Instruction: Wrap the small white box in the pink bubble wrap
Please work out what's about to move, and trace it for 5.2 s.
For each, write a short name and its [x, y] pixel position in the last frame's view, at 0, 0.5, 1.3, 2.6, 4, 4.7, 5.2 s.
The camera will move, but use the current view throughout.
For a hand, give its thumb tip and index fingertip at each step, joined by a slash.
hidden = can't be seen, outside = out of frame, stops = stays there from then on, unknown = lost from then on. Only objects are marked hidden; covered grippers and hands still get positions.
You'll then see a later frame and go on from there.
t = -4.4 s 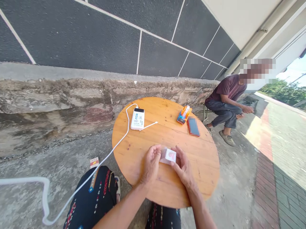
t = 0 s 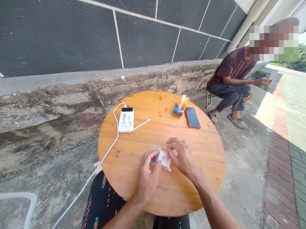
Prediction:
small white box with red logo: [164, 160] [164, 160] [167, 161] [168, 167] [173, 173] [176, 174] [169, 168]
pink bubble wrap sheet: [163, 161] [163, 161] [166, 153] [167, 158] [175, 163] [178, 159] [169, 157]
left hand: [158, 162]/[159, 153] [158, 162]/[159, 153] [157, 169]/[163, 159] [162, 171]/[167, 162] [167, 175]/[167, 176] [176, 186]/[187, 175] [157, 167]/[162, 164]
right hand: [170, 149]/[168, 151] [170, 145]/[168, 147] [173, 131]/[172, 134] [161, 145]/[166, 144] [193, 175]/[184, 165] [183, 170]/[176, 163] [183, 167]/[178, 165]

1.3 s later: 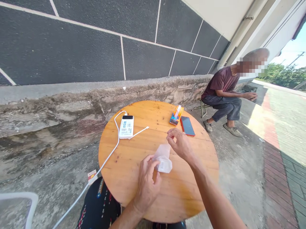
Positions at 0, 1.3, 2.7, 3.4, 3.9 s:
small white box with red logo: [164, 165] [164, 171] [169, 177] [172, 177] [166, 173]
pink bubble wrap sheet: [163, 158] [163, 163] [171, 166] [174, 163] [166, 162]
left hand: [155, 173]/[160, 163] [159, 175]/[163, 166] [164, 178]/[163, 180] [172, 188]/[181, 177] [154, 171]/[159, 169]
right hand: [169, 137]/[168, 140] [159, 151]/[163, 150] [186, 177]/[178, 167] [178, 175]/[172, 168] [178, 172]/[174, 170]

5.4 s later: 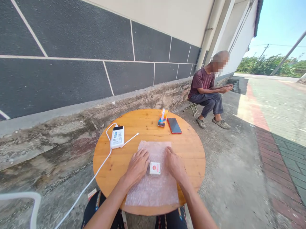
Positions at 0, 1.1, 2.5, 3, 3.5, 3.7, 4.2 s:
small white box with red logo: [155, 169] [154, 161] [185, 156] stops
pink bubble wrap sheet: [153, 175] [151, 164] stops
left hand: [148, 160]/[151, 155] [147, 186]/[146, 162] [150, 189]/[146, 163] [150, 189]/[146, 162] [150, 189]/[146, 162] [149, 188]/[146, 163] [147, 191]/[145, 164]
right hand: [169, 156]/[164, 153] [159, 169]/[155, 153] unknown

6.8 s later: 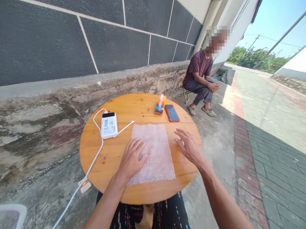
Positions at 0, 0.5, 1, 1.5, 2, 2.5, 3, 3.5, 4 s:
small white box with red logo: [184, 144] [184, 144] [184, 144] [184, 144] [150, 152] stops
pink bubble wrap sheet: [152, 153] [152, 153] [152, 153] [152, 153] [152, 153] [152, 153] [152, 153] [148, 153] [149, 147]
left hand: [145, 154]/[147, 144] [148, 162]/[151, 152] [142, 169]/[145, 159] [137, 175]/[142, 170] [137, 174]/[142, 169] [137, 175]/[141, 170] [137, 175]/[141, 169] [142, 189]/[147, 176] [145, 173]/[149, 173]
right hand: [176, 139]/[173, 133] [186, 149]/[185, 139] [164, 166]/[160, 158] [187, 147]/[186, 140] [155, 155]/[149, 147] [155, 157]/[148, 148] [158, 178]/[155, 174] [159, 182]/[157, 183] [165, 173]/[161, 174]

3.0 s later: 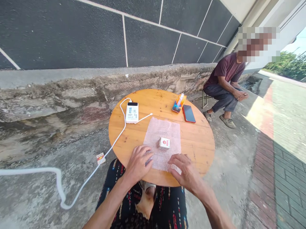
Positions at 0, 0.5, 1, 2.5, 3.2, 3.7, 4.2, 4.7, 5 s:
small white box with red logo: [164, 144] [164, 144] [164, 144] [165, 146] [168, 146] [167, 150] [168, 150] [165, 148] [165, 149]
pink bubble wrap sheet: [162, 144] [163, 143] [164, 139] [165, 141] [166, 139] [167, 142] [167, 142] [167, 140] [164, 140]
left hand: [151, 159]/[156, 155] [155, 170]/[161, 161] [159, 158]/[163, 159] [161, 158]/[162, 162] [167, 145]/[167, 145] [166, 147]/[167, 147] [165, 147]/[166, 143] [157, 145]/[159, 142] [147, 146]/[145, 145]
right hand: [170, 166]/[168, 162] [170, 170]/[168, 170] [177, 163]/[173, 163] [170, 150]/[166, 139] [182, 150]/[183, 140] [181, 149]/[182, 141] [188, 155]/[185, 147] [171, 154]/[167, 151] [172, 153]/[166, 149]

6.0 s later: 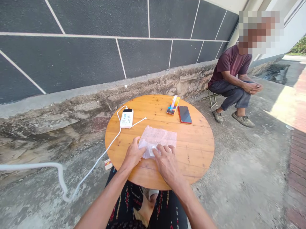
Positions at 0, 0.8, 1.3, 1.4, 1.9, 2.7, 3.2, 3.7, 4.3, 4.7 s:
small white box with red logo: [153, 151] [153, 150] [157, 153] [157, 153] [158, 153] [158, 154] [157, 154] [157, 153] [161, 151] [161, 151]
pink bubble wrap sheet: [157, 142] [162, 140] [163, 140] [163, 140] [162, 143] [162, 144] [162, 143] [161, 143] stops
left hand: [146, 147]/[142, 139] [152, 149]/[153, 147] [151, 155]/[158, 154] [152, 154]/[158, 154] [153, 155]/[157, 157] [151, 155]/[156, 159] [151, 154]/[154, 159] [151, 155]/[155, 160] [154, 156]/[160, 159] [153, 156]/[161, 157]
right hand: [157, 155]/[154, 153] [158, 155]/[155, 154] [159, 154]/[157, 142] [158, 154]/[156, 142] [165, 157]/[163, 146] [167, 153]/[168, 159] [165, 153]/[167, 156] [164, 149]/[166, 152] [169, 152]/[171, 148] [166, 149]/[169, 142]

